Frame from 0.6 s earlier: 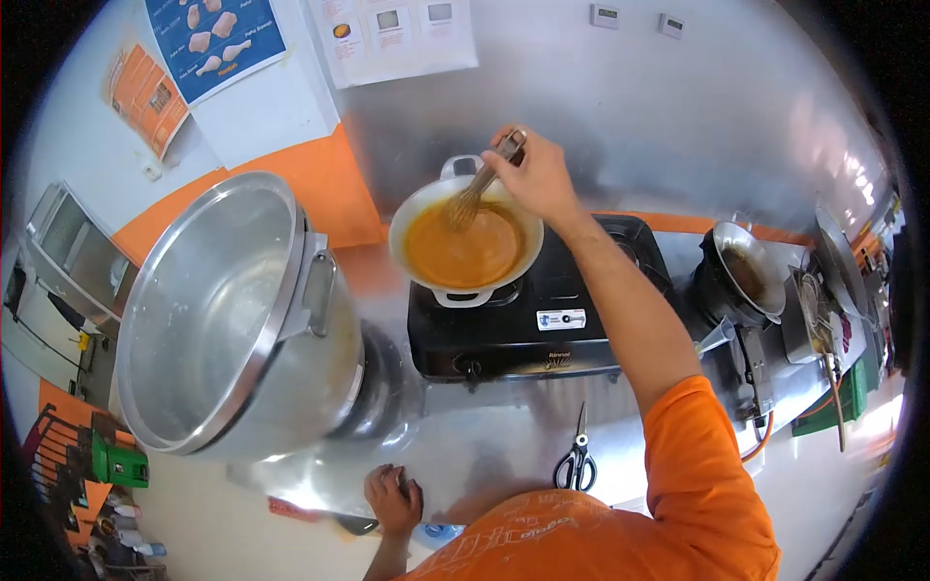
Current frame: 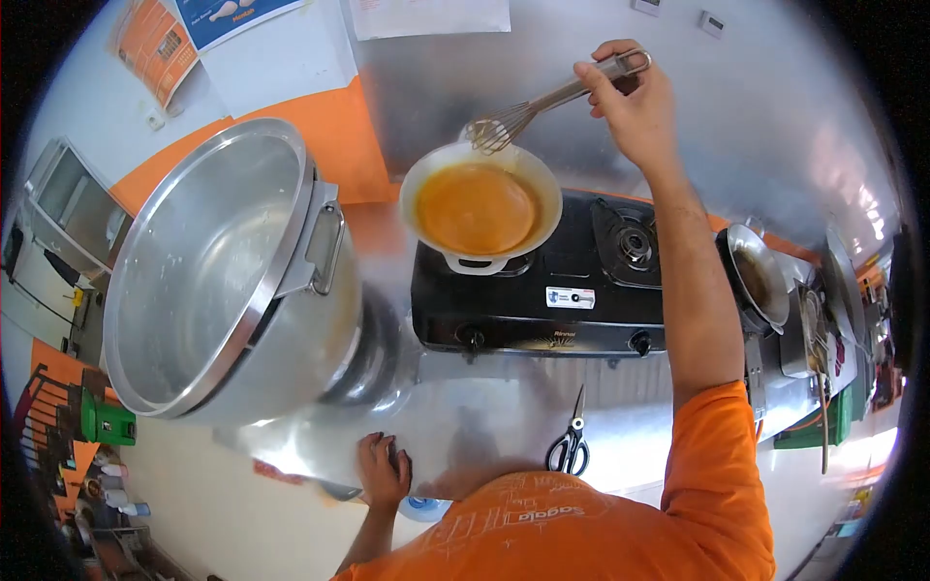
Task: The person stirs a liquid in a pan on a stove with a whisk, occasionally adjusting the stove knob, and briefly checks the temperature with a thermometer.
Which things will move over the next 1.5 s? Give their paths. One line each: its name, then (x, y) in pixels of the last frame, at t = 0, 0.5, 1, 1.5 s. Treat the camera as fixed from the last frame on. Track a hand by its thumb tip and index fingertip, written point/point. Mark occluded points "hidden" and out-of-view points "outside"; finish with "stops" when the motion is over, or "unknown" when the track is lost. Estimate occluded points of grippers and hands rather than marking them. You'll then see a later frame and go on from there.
metal whisk: (552, 99) (526, 166) (481, 149) (508, 152)
right hand: (578, 68)/(593, 62) (535, 129)/(548, 121) (491, 122)/(505, 114) (514, 116)/(528, 111)

